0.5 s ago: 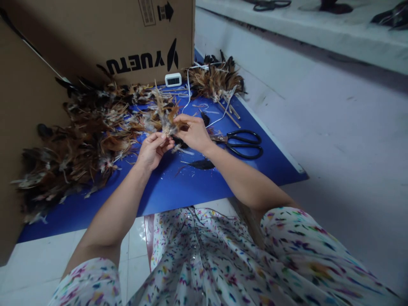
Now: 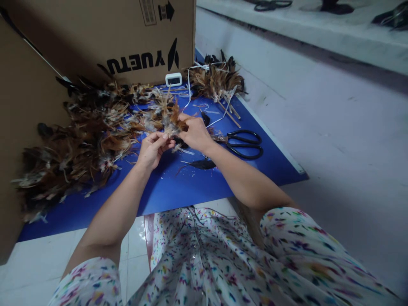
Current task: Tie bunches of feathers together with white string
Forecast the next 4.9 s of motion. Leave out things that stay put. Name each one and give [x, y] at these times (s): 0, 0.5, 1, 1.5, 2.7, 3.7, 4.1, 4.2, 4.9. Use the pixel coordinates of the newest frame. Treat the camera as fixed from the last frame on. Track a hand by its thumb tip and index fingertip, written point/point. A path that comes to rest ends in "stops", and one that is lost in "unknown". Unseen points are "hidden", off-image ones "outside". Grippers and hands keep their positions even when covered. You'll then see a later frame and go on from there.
bunch of brown feathers: [171, 123] [171, 124] [173, 125] [163, 120] [171, 121] stops
right hand: [175, 131]/[172, 128] [176, 132]/[172, 127] [173, 134]/[173, 131] [165, 131]/[174, 124] [164, 131]/[172, 135] [163, 129]/[173, 135] [163, 130]/[171, 134] stops

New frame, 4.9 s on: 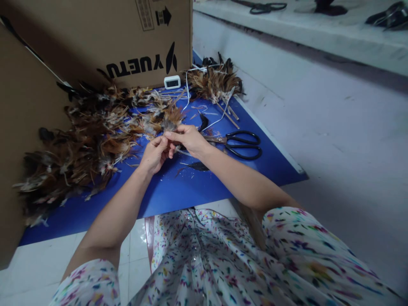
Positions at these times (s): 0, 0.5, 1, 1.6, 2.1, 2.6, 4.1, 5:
bunch of brown feathers: [170, 123] [170, 123] [169, 124] [170, 124] [168, 126] [141, 117] [116, 120] [122, 121]
left hand: [168, 138]/[170, 145] [169, 136]/[167, 144] [170, 138]/[166, 142] [170, 138]/[168, 141] [169, 137]/[166, 139] [145, 125]/[143, 132] [126, 127]/[126, 134] [128, 128]/[128, 134]
right hand: [162, 132]/[169, 139] [162, 136]/[169, 138] [162, 136]/[169, 138] [162, 133]/[170, 137] [162, 136]/[169, 135] [177, 124]/[178, 122] [153, 143]/[155, 142] [163, 129]/[162, 129]

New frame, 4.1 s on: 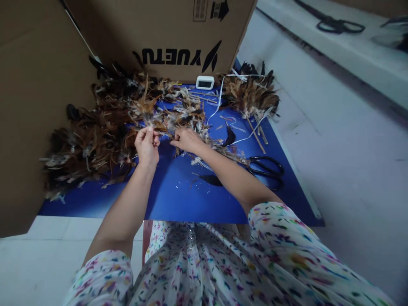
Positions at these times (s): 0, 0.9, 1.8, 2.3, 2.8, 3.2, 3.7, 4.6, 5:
bunch of brown feathers: [145, 115] [151, 117] [158, 118] [161, 118] [164, 119] [166, 120] [174, 122] [183, 126] [184, 126]
left hand: [153, 124]/[151, 130] [155, 125]/[153, 131] [178, 136]/[174, 140] [162, 129]/[161, 132] [166, 128]/[162, 133] [169, 129]/[165, 134] [176, 135]/[170, 138] [184, 140]/[176, 143] [184, 140]/[178, 144]
right hand: [173, 142]/[175, 142] [188, 133]/[188, 133] [125, 131]/[119, 131] [191, 142]/[186, 143] [195, 142]/[192, 145] [191, 137]/[189, 130] [181, 124]/[188, 126] unknown

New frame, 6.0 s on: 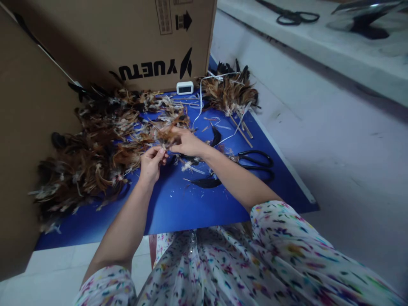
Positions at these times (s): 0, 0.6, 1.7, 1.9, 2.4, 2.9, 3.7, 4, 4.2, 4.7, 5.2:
bunch of brown feathers: [164, 137] [134, 128] [137, 130] [138, 130] [139, 130] [140, 131] [154, 136] [169, 142] [172, 141] [174, 142] [176, 145]
left hand: [166, 149]/[163, 152] [144, 139]/[141, 146] [145, 140]/[144, 146] [146, 140]/[144, 146] [147, 140]/[145, 146] [148, 140]/[146, 147] [160, 148]/[155, 150] [168, 154]/[164, 157] [169, 154]/[165, 158] stops
right hand: [170, 149]/[159, 137] [176, 144]/[170, 146] [175, 132]/[181, 129] [183, 137]/[178, 131] [187, 135]/[177, 135] [184, 139]/[181, 142] [169, 136]/[171, 134] [165, 141]/[167, 138] [165, 147]/[167, 144] [167, 148]/[172, 147] [169, 150]/[170, 149]

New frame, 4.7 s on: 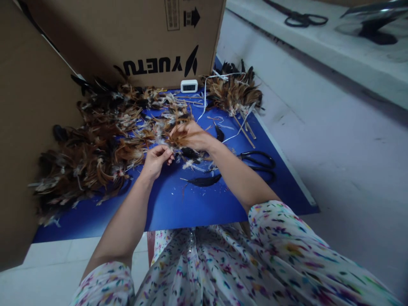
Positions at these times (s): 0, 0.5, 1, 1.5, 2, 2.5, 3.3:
bunch of brown feathers: [178, 139] [180, 142] [178, 144] [171, 134] [163, 130] [166, 132] [168, 131]
left hand: [174, 151]/[170, 155] [175, 151]/[171, 155] [176, 153]/[171, 155] [170, 146]/[164, 150] [166, 142]/[161, 146] [169, 144]/[163, 147] [168, 145]/[163, 147]
right hand: [170, 144]/[176, 144] [173, 147]/[174, 146] [171, 147]/[174, 145] [187, 125]/[194, 125] [216, 141]/[213, 139] [216, 141]/[213, 143] [204, 156]/[205, 159]

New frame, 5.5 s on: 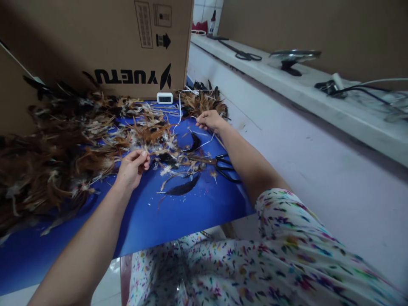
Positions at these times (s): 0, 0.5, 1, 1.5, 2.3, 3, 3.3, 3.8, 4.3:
bunch of brown feathers: [150, 139] [152, 138] [160, 143] [179, 156] [178, 156] [177, 154] [177, 155] [181, 156] [183, 155]
short piece of white string: [201, 125] [208, 125] [188, 139] [173, 167] [171, 167] [169, 168] [169, 168] [170, 166] [169, 164]
left hand: [150, 153]/[146, 156] [152, 154]/[147, 156] [162, 161]/[158, 161] [173, 167]/[170, 168] [173, 166]/[167, 170] [172, 165]/[166, 169] [172, 165]/[166, 168] [173, 164]/[169, 169] [169, 165]/[166, 160]
right hand: [195, 121]/[198, 122] [206, 127]/[208, 127] [185, 142]/[189, 144] [170, 164]/[173, 166] [171, 165]/[173, 171] [169, 165]/[174, 170] [165, 166]/[173, 170] [164, 163]/[173, 168] [164, 163]/[171, 167]

